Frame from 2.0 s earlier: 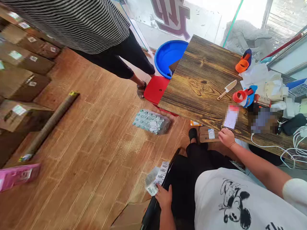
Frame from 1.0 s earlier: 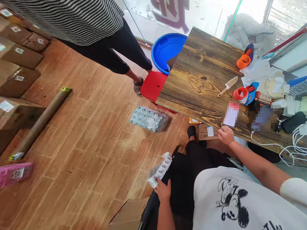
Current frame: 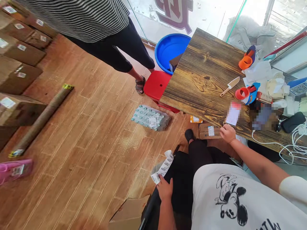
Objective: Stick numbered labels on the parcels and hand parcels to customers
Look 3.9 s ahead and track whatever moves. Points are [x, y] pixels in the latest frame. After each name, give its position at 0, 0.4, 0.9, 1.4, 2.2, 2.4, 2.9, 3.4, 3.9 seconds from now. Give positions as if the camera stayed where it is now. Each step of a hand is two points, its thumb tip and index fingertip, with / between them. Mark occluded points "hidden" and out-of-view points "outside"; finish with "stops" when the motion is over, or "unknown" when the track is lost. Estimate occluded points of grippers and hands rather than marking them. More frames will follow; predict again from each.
long strip of numbered labels: [163, 168] [161, 168] [152, 174] [154, 172] [154, 173] [153, 172] [144, 156] [164, 141] outside
left hand: [168, 178]/[158, 176] [168, 176]/[158, 173] [168, 184]/[156, 178] [164, 183]/[154, 179] [164, 183]/[153, 179] [161, 182]/[152, 180] [149, 156]/[151, 154] [154, 148]/[149, 138] outside
right hand: [221, 130]/[221, 133] [223, 135]/[223, 133] [220, 138]/[226, 130] [216, 138]/[223, 130] [219, 137]/[223, 128] [219, 137]/[221, 131] [219, 144]/[218, 144] [163, 133]/[163, 136] outside

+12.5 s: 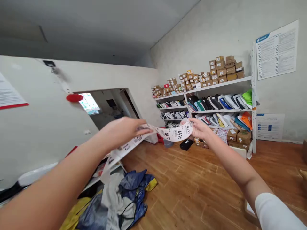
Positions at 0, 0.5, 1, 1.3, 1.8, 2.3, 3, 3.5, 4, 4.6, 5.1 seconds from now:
long strip of numbered labels: [132, 144] [177, 110] [190, 101] [209, 97] [212, 91] [212, 90] [220, 88] [220, 86] stops
white label 4014: hidden hidden hidden [214, 92] [217, 86] [219, 80] [225, 75] [226, 73] stops
white label 4015: hidden hidden hidden [211, 93] [214, 88] [215, 83] [223, 78] [222, 76] [223, 73] [225, 67] [224, 68]
white label 4016: hidden hidden hidden [210, 95] [212, 90] [214, 85] [222, 81] [222, 79] [222, 76] [223, 72] [222, 69]
white label 4017: hidden hidden hidden [209, 97] [212, 92] [213, 88] [222, 84] [221, 81] [222, 78] [223, 75] [222, 72]
white label 4018: hidden hidden hidden hidden [211, 93] [212, 89] [221, 86] [220, 83] [221, 81] [222, 78] [222, 76]
white label 4019: hidden hidden hidden hidden [210, 94] [212, 91] [220, 88] [220, 85] [220, 83] [222, 80] [221, 79]
white label 4020: hidden hidden hidden hidden hidden [211, 92] [220, 90] [219, 87] [220, 84] [221, 83] [221, 81]

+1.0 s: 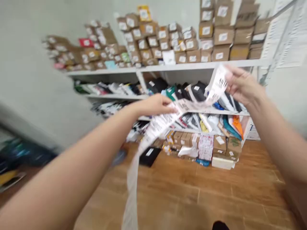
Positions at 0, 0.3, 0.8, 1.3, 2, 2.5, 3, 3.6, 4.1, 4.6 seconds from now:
long strip of numbered labels: [161, 125] [220, 106] [213, 87] [207, 82] [220, 80] [220, 76] [220, 73] [221, 74] [222, 73] [221, 69]
white label 4014: hidden [223, 90] [218, 76] [220, 64] [228, 57] [231, 54] [232, 54] stops
white label 4015: hidden [223, 96] [216, 79] [215, 68] [226, 62] [227, 58] [230, 51] [235, 37] stops
white label 4016: hidden [222, 101] [214, 83] [212, 73] [225, 67] [225, 63] [228, 57] [230, 49] [230, 42] hidden
white label 4017: hidden [221, 106] [213, 86] [208, 74] [222, 69] [224, 65] [227, 58] [228, 54] [227, 48] [226, 44]
white label 4018: hidden hidden [211, 92] [208, 81] [221, 77] [222, 71] [224, 66] [226, 61] [226, 55] [226, 49]
white label 4019: hidden hidden [210, 94] [206, 84] [220, 81] [220, 75] [222, 70] [225, 66] [224, 62] [224, 57]
white label 4020: hidden hidden hidden [204, 86] [219, 84] [219, 78] [220, 73] [223, 70] [223, 68] [223, 63]
left hand: [179, 111]/[175, 107] [230, 88]/[224, 78] [217, 73]/[213, 75] [216, 63]/[214, 62] [228, 59]/[225, 62] [228, 58]/[227, 61] [231, 51]/[230, 51] [231, 51]/[229, 53] [232, 39]/[228, 44] [231, 41]/[229, 42]
right hand: [225, 72]/[222, 74] [228, 82]/[229, 75] [221, 66]/[220, 66] [216, 62]/[219, 62] [228, 55]/[229, 56] [230, 54]/[231, 53] [230, 50]/[231, 50] [237, 36]/[239, 33] [229, 41]/[232, 41] [233, 21]/[236, 21]

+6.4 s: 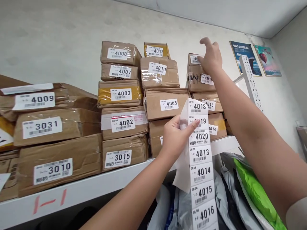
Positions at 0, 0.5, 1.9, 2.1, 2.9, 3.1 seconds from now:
long strip of numbered labels: [201, 166] [193, 176] [184, 181] [190, 185] [252, 175] [249, 175]
small brown cardboard box: [195, 60] [200, 43] [192, 61] [196, 59] stops
white label 4017: [196, 59] [207, 40] [195, 55] [199, 56] stops
white label 4018: [198, 107] [193, 115] [191, 122] [190, 119] [233, 129] [230, 125]
white label 4019: [199, 122] [195, 130] [194, 137] [195, 132] [234, 140] [232, 141]
white label 4020: [200, 137] [195, 148] [194, 155] [196, 148] [239, 152] [238, 152]
left hand: [201, 121]/[195, 120] [192, 132]/[187, 129] [183, 140]/[185, 141] [187, 134]/[190, 138] [243, 140]/[240, 146] [240, 145]/[239, 156]
right hand: [199, 57]/[200, 46] [195, 50]/[206, 36] [180, 61]/[189, 57] unknown

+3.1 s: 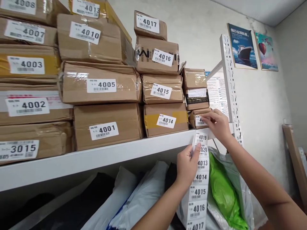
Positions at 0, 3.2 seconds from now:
long strip of numbered labels: [200, 179] [156, 206]
white label 4019: [201, 138] [200, 98]
white label 4020: [202, 151] [192, 79]
left hand: [199, 144]/[197, 157] [159, 156]/[154, 158]
right hand: [202, 118]/[200, 118] [213, 85]/[205, 88]

